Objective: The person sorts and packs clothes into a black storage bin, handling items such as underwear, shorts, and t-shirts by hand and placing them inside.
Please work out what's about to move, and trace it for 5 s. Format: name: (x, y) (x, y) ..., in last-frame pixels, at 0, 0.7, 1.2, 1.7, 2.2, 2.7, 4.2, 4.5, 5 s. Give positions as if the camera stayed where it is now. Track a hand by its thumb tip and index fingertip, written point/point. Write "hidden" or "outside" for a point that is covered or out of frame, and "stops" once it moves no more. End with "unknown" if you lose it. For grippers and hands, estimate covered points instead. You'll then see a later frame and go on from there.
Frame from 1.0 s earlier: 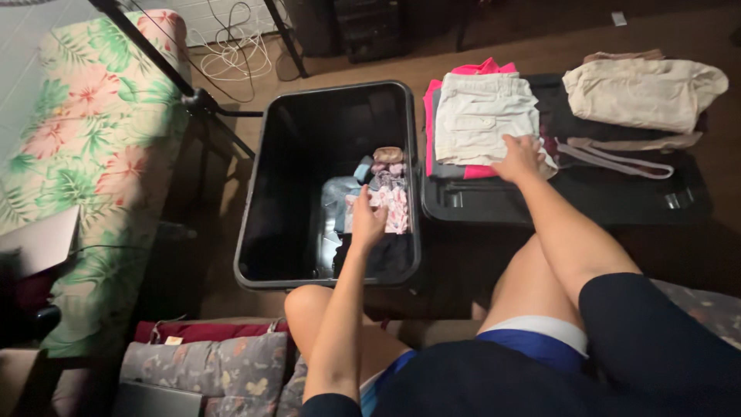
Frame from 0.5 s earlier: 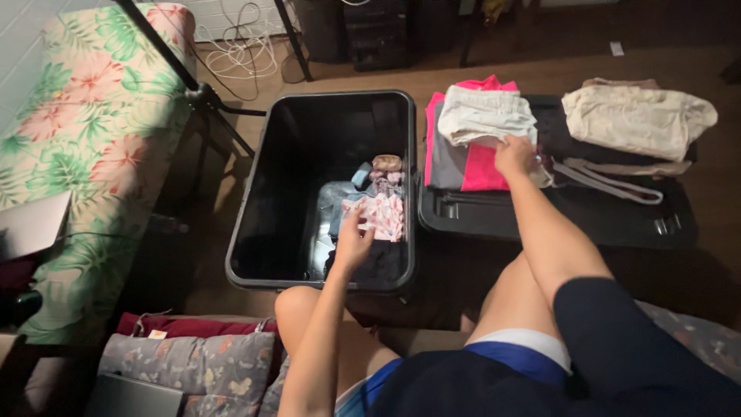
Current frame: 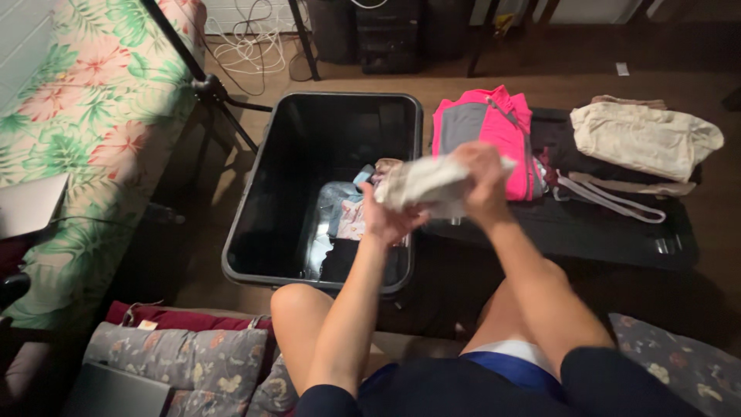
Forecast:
folded white shorts: (431, 185) (355, 200) (368, 186) (365, 183) (366, 196) (370, 215) stops
pink and gray jacket: (483, 133) (483, 133) (483, 133) (483, 133) (483, 133) (483, 133) (483, 133) (500, 144) (525, 109)
left hand: (362, 183)/(414, 184) (334, 200)/(338, 189) (322, 180)/(328, 178) (325, 177)/(323, 171) (330, 193)/(326, 185) (352, 237)/(353, 221) (411, 259)/(408, 236) (409, 237)/(403, 223) (460, 199)/(465, 192)
right hand: (463, 170)/(458, 157) (369, 209)/(363, 202) (383, 186)/(377, 173) (378, 184)/(380, 175) (383, 198)/(390, 190) (376, 238)/(383, 218) (480, 167)/(475, 167) (514, 157)/(523, 149) (539, 107)/(526, 94)

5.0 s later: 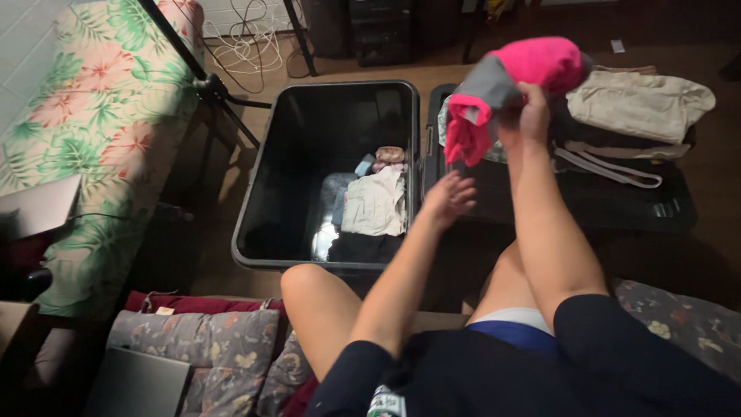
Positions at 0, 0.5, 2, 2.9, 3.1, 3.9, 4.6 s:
pink and gray jacket: (509, 87) (389, 147) (350, 246) (367, 236) stops
left hand: (455, 177)/(460, 172) (303, 186)/(320, 160) (333, 254)/(333, 242) (350, 198)/(333, 173) (388, 182)/(372, 160) (404, 235)/(395, 212) (403, 174)/(396, 158)
right hand: (521, 83)/(509, 72) (463, 149)/(445, 138) (375, 243)/(374, 220) (403, 173)/(396, 166) (489, 138)/(489, 136) (497, 146)/(524, 141) (473, 116)/(470, 102)

